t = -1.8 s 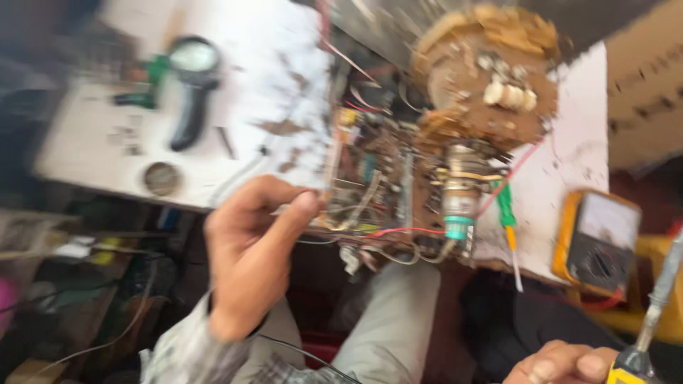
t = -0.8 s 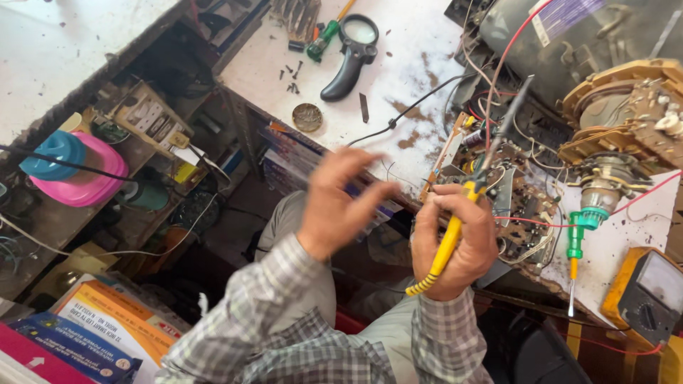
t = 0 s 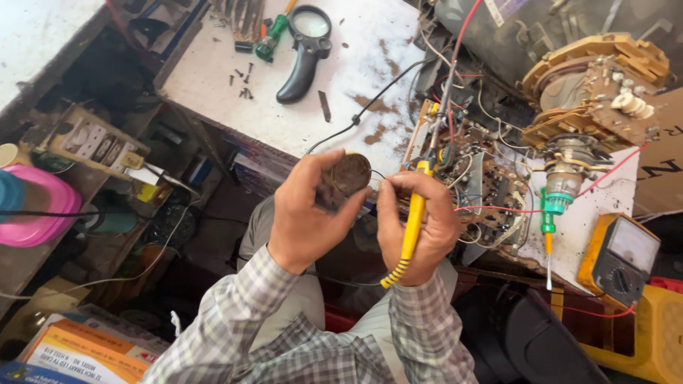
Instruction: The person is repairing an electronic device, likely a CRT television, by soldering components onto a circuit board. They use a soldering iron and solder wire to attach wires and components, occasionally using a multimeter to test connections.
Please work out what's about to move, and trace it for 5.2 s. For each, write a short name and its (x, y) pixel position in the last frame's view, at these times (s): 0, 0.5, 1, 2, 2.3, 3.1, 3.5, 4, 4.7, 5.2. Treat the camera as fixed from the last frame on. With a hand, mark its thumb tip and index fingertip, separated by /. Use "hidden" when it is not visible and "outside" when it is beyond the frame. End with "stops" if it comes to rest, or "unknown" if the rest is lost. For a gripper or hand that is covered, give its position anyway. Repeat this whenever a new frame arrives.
yellow soldering iron: (425, 169) (420, 169) (420, 171) (414, 174) (419, 176) (494, 232) (620, 331) (597, 367) (582, 342) (576, 337)
small round flux tin: (349, 174) (359, 187) (354, 184) (348, 185) (317, 170) (265, 140) stops
short dark blue wire: (379, 175) (380, 178) (378, 180) (369, 180) (373, 180) (447, 221) (541, 238) (580, 244) (577, 227) (574, 222)
left hand: (363, 190)/(338, 152) (364, 204)/(353, 167) (364, 197)/(346, 166) (354, 200)/(342, 165) (333, 182)/(305, 152) (430, 226)/(440, 214) (529, 245)/(528, 242) (569, 248)/(571, 237) (568, 232)/(564, 226) (566, 229)/(562, 223)
right hand: (383, 183)/(401, 179) (379, 181)/(396, 179) (381, 186)/(399, 186) (375, 189)/(394, 188) (378, 191)/(398, 192) (432, 223)/(468, 237) (583, 378)/(602, 330) outside/(623, 380) (588, 361)/(603, 351) (587, 357)/(597, 344)

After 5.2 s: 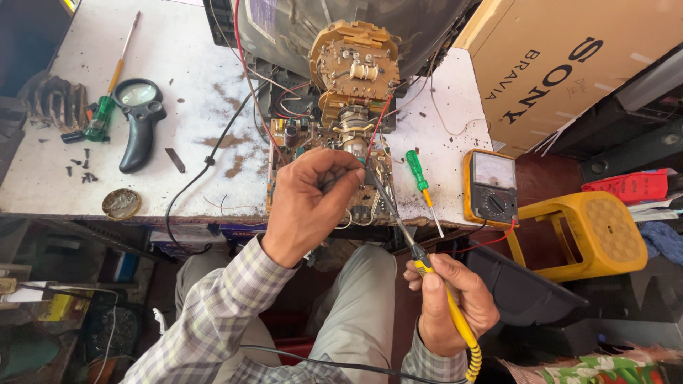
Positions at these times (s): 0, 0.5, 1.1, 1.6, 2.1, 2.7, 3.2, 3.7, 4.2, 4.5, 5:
yellow soldering iron: (422, 262) (420, 259) (423, 257) (417, 256) (417, 258) (416, 256) (416, 254) (422, 257) (414, 259) (424, 256) (413, 243)
short dark blue wire: (363, 166) (362, 164) (361, 160) (358, 159) (358, 160) (357, 160) (358, 158) (359, 160) (356, 161) (337, 137) (320, 87)
left hand: (359, 174)/(357, 171) (359, 172)/(358, 168) (357, 168)/(356, 164) (354, 167)/(355, 163) (355, 168)/(356, 165) (353, 168)/(354, 165) (354, 166)/(355, 163) (354, 167)/(354, 163) (352, 169)/(352, 165) (333, 143)/(333, 140) (316, 94)/(316, 84)
right hand: (434, 275)/(439, 260) (433, 272)/(437, 256) (436, 272)/(441, 257) (431, 270)/(434, 255) (431, 270)/(434, 257) (430, 270)/(433, 255) (430, 268)/(432, 253) (438, 269)/(440, 255) (428, 270)/(430, 257) (439, 268)/(442, 256) (429, 256)/(433, 244)

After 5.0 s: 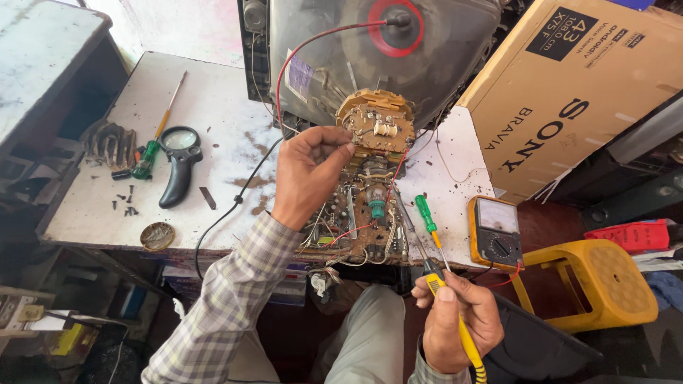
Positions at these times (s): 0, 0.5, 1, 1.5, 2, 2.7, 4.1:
yellow soldering iron: (433, 277) (425, 269) (398, 234) (399, 226) (399, 226) (397, 220) (391, 220)
right hand: (448, 289)/(451, 278) (439, 280)/(442, 269) (405, 246)/(410, 234) (401, 237)/(408, 224) (401, 237)/(409, 223) (395, 233)/(404, 221) (386, 230)/(399, 224)

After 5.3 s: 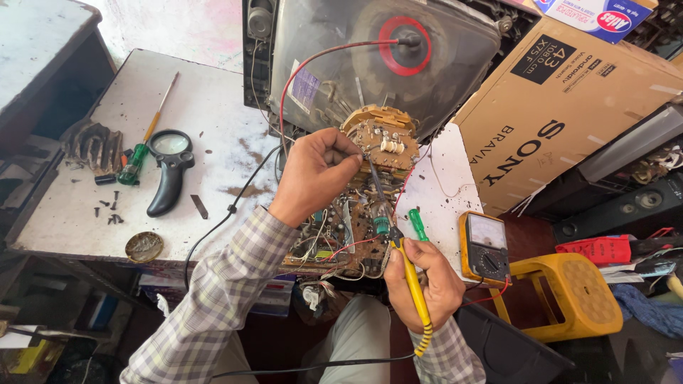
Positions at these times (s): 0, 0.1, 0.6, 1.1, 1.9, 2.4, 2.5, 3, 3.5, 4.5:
yellow soldering iron: (398, 241) (398, 241) (402, 239) (400, 240) (400, 240) (399, 238) (400, 239) (401, 240) (399, 241) (416, 256)
right hand: (396, 251)/(409, 244) (395, 253)/(409, 245) (404, 250)/(413, 242) (403, 251)/(413, 242) (400, 254)/(411, 242) (400, 252)/(411, 239) (401, 252)/(413, 239) (401, 252)/(412, 241) (401, 253)/(410, 240) (419, 269)/(429, 257)

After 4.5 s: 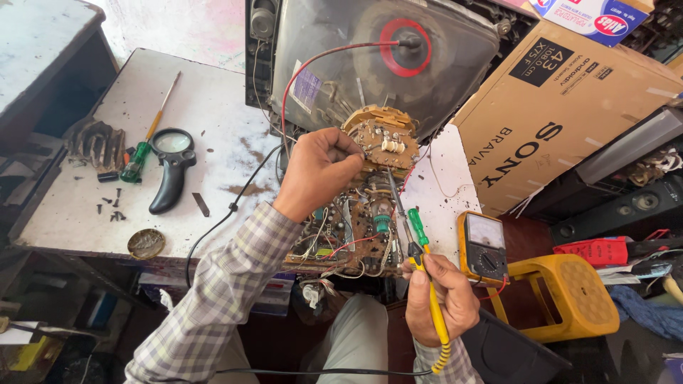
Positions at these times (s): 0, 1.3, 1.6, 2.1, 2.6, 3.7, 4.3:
yellow soldering iron: (417, 259) (449, 292) (463, 308) (457, 306) (474, 315) (437, 303) (454, 295)
short dark blue wire: (364, 156) (363, 159) (347, 169) stops
thin short wire piece: hidden hidden hidden hidden hidden (211, 283) (321, 230)
left hand: (357, 160)/(358, 157) (358, 161)/(356, 158) (338, 163)/(332, 160) (294, 289)/(281, 260) (247, 287)/(242, 283) (202, 282)/(191, 287) (310, 242)/(316, 233)
right hand: (420, 272)/(430, 260) (459, 307)/(472, 293) (471, 328)/(481, 312) (467, 328)/(475, 310) (483, 336)/(491, 320) (445, 321)/(454, 304) (461, 311)/(467, 302)

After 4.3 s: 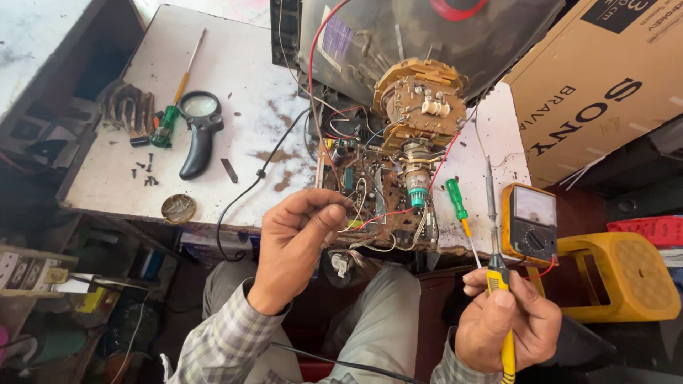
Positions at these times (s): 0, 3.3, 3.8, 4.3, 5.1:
yellow soldering iron: (497, 276) (520, 263) (289, 239) (247, 238) (236, 198)
small round flux tin: (178, 208) (178, 208) (178, 208) (178, 208) (197, 218)
thin short wire piece: (350, 199) (293, 201) (243, 254) (213, 254) (202, 224)
left hand: (337, 212)/(345, 202) (272, 217)/(272, 207) (211, 249)/(218, 249) (202, 255)/(208, 247) (204, 232)/(168, 215)
right hand: (505, 294)/(512, 285) (470, 272)/(488, 295) (259, 278)/(269, 265) (223, 265)/(225, 259) (212, 224)/(217, 216)

